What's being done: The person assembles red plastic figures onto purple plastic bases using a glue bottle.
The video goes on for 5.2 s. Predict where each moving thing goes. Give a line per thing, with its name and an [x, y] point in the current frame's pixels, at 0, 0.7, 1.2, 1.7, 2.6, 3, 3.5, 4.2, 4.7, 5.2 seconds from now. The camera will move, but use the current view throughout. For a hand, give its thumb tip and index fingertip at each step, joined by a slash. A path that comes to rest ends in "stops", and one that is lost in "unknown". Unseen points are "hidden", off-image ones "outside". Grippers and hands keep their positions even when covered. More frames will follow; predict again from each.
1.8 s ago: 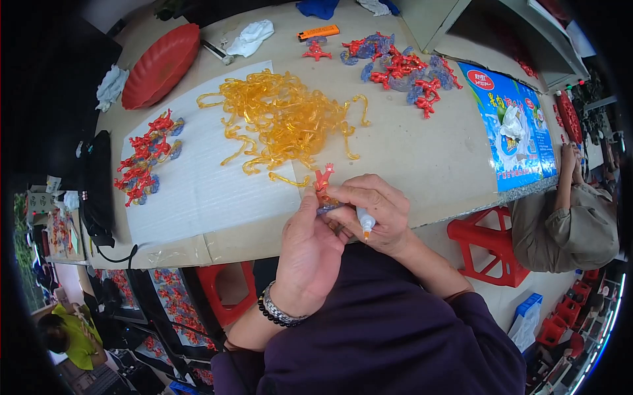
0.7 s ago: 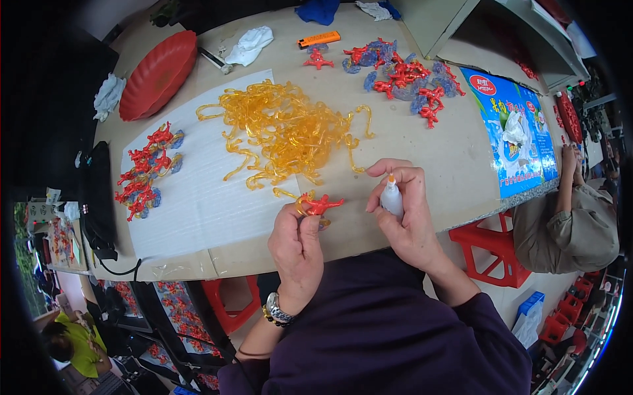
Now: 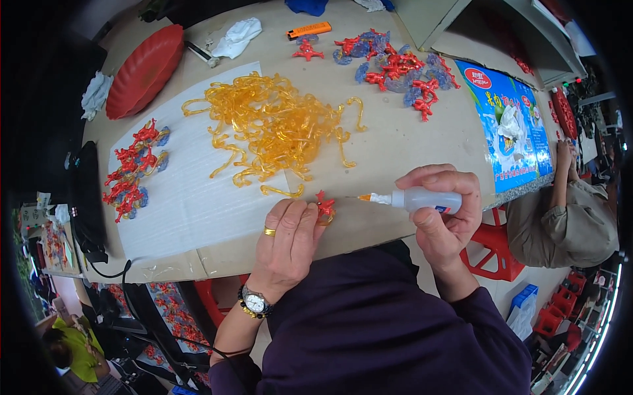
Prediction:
white glue bottle with orange nozzle: [420, 200] [386, 225] [377, 226] [374, 225] [389, 202] [387, 210] [391, 224] [397, 239] [404, 251] [397, 239]
red figure on purple base: [323, 208] [325, 207] [327, 208] [326, 206] [331, 197] [347, 206] [358, 212] [362, 222] [365, 232] [363, 225]
left hand: [316, 220]/[312, 206] [320, 222]/[316, 208] [321, 221]/[317, 208] [321, 222]/[317, 208] [317, 206]/[320, 190] [338, 218]/[325, 196] [340, 215]/[330, 210] [333, 215]/[335, 213] [354, 233]/[347, 227] [342, 226]/[337, 220]
right hand: [406, 215]/[428, 186] [371, 237]/[387, 226] [365, 238]/[378, 230] [361, 239]/[370, 236] [349, 223]/[372, 175] [343, 225]/[353, 196] [353, 215]/[363, 202] [355, 225]/[366, 211] [370, 244]/[370, 224] [356, 234]/[360, 221]

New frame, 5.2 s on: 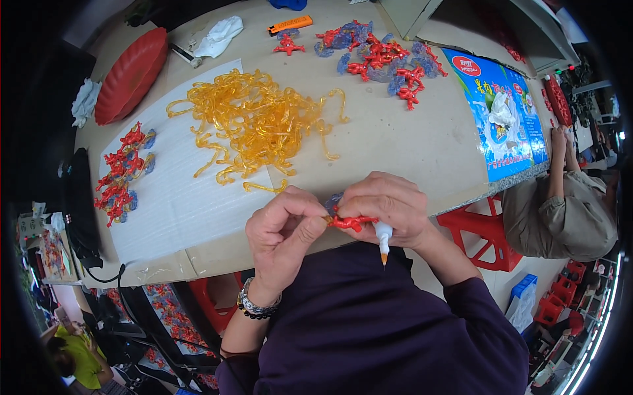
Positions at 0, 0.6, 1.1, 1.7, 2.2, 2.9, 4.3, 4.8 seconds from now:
white glue bottle with orange nozzle: [383, 232] [377, 210] [373, 217] [372, 201] [377, 207] [341, 247] [393, 213] [398, 187]
red figure on purple base: [346, 218] [339, 206] [340, 208] [321, 197] [310, 203] [296, 198] [161, 188] [131, 190]
left hand: [324, 220]/[320, 215] [320, 219]/[310, 192] [316, 218]/[307, 195] [306, 208]/[315, 187] [290, 209]/[312, 192] [281, 203]/[300, 192] [172, 187]/[176, 180] [135, 195]/[138, 192]
right hand: [341, 229]/[343, 215] [336, 220]/[341, 197] [333, 216]/[338, 199] [332, 222]/[329, 183] [339, 220]/[333, 192] [313, 230]/[306, 207] [359, 196]/[365, 175] [368, 170]/[365, 152]

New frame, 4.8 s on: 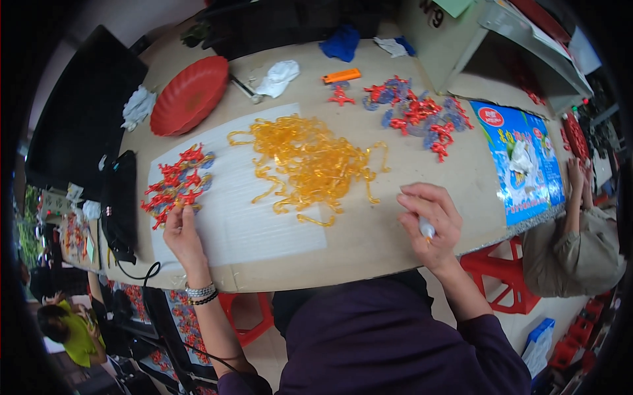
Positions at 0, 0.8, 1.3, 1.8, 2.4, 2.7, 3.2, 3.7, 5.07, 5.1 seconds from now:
white glue bottle with orange nozzle: [426, 227] [400, 123] [457, 104] [431, 204] [403, 220] [405, 218] [417, 223] [419, 230] [398, 252] [398, 251]
red figure on purple base: [184, 200] [176, 214] stops
red figure on purple base: hidden hidden [436, 129] [417, 234] [325, 231] [328, 239] [317, 242] [316, 241] [329, 241] [329, 240]
left hand: [186, 206]/[189, 204] [196, 228]/[173, 220] [296, 228]/[286, 217] [392, 257]/[402, 234] [316, 232]/[330, 218] [320, 239]/[332, 226] [322, 253]/[319, 231] [322, 252]/[329, 224] [332, 247]/[333, 235] [332, 246]/[333, 234]
right hand: [403, 213]/[403, 198] [416, 124]/[397, 110] [435, 101]/[432, 93] [419, 218]/[410, 204] [392, 241]/[386, 200] [396, 230]/[395, 200] [406, 237]/[426, 212] [416, 241]/[427, 219] [391, 261]/[406, 252] [391, 261]/[406, 252]

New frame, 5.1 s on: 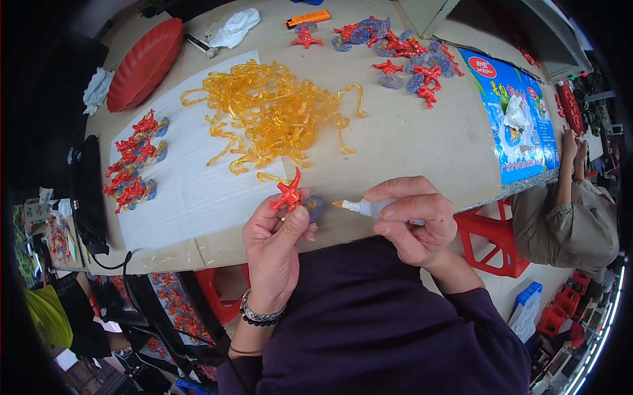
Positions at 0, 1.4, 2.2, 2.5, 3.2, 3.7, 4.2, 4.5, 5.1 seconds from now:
white glue bottle with orange nozzle: [379, 209] [381, 207] [378, 211] [372, 218] [355, 233] [426, 125] [371, 89] [365, 94] [374, 130]
red figure on purple base: [296, 198] [298, 198] [313, 196] [314, 196] [315, 197] [299, 199] [293, 204] stops
left hand: [299, 207]/[301, 192] [299, 207]/[298, 188] [292, 196]/[315, 190] [296, 197]/[318, 192] [299, 198]/[320, 192] [281, 202]/[298, 194] [273, 205]/[292, 195] stops
right hand: [371, 222]/[389, 212] [371, 219]/[388, 208] [370, 227]/[390, 213] [356, 238]/[374, 226] [351, 245]/[355, 247] [410, 139]/[421, 113] [381, 91]/[364, 88] [376, 90]/[364, 88] [382, 128]/[378, 117]

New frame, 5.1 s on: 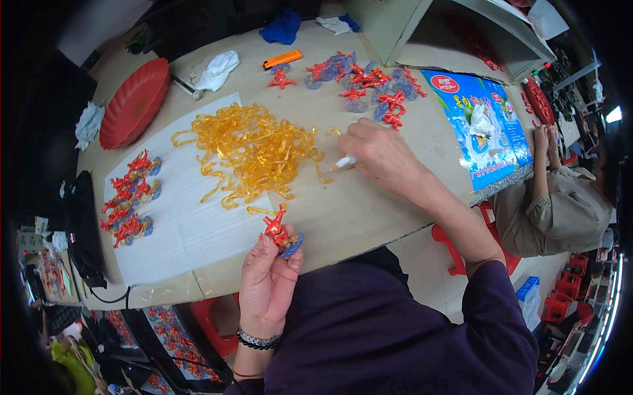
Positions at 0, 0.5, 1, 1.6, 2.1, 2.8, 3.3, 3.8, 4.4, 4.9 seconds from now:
white glue bottle with orange nozzle: [348, 161] [417, 152] [444, 150] [416, 176] [363, 209] [362, 215] [369, 227] [368, 243] [373, 246] [365, 256]
red figure on purple base: [281, 232] [288, 230] [298, 231] [301, 230] [312, 233] [314, 233] [312, 229] [318, 227] [326, 220] [320, 226]
curved yellow plastic piece: [336, 132] [381, 147] [420, 139] [371, 182] [320, 247] [314, 252] [309, 246] [316, 248] [320, 240] [311, 246]
left hand: [264, 237]/[280, 227] [271, 234]/[289, 225] [283, 238]/[294, 224] [291, 240]/[298, 223] [301, 240]/[314, 227] [306, 239]/[318, 227] [299, 231]/[315, 220] [305, 234]/[317, 218] [316, 249]/[320, 229] [311, 247]/[299, 230]
right hand: [355, 158]/[351, 149] [393, 156]/[394, 152] [432, 140]/[435, 141] [397, 176]/[396, 170] [330, 226]/[335, 222] [331, 232]/[336, 228] [337, 244]/[331, 214] [332, 240]/[333, 213] [338, 232]/[342, 211] [333, 241]/[337, 221]

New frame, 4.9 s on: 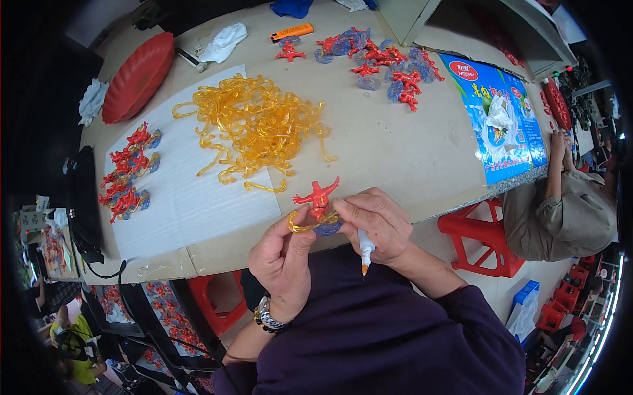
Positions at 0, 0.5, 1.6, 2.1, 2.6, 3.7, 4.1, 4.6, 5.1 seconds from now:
white glue bottle with orange nozzle: [366, 243] [359, 249] [357, 260] [355, 263] [352, 267] [347, 265] [354, 261] [349, 256] [344, 255]
red figure on purple base: [320, 206] [312, 210] [313, 216] [314, 214] [314, 214] [309, 214] [314, 212] [308, 207] [305, 207]
curved yellow plastic piece: [308, 227] [298, 232] [294, 229] [297, 223] [296, 222] [290, 219] [296, 220] [292, 215] [290, 213]
left hand: [309, 229]/[298, 209] [296, 240]/[289, 213] [296, 230]/[289, 201] [297, 223]/[291, 197] [300, 224]/[292, 199] [295, 222]/[288, 197] [295, 220]/[291, 198] [293, 218]/[289, 194] [294, 216]/[287, 195]
right hand: [333, 224]/[339, 203] [324, 228]/[329, 205] [324, 235]/[331, 214] [327, 231]/[335, 214] [328, 232]/[334, 216] [326, 230]/[328, 216] [334, 228]/[335, 213] [322, 226]/[327, 210] [324, 222]/[325, 210]

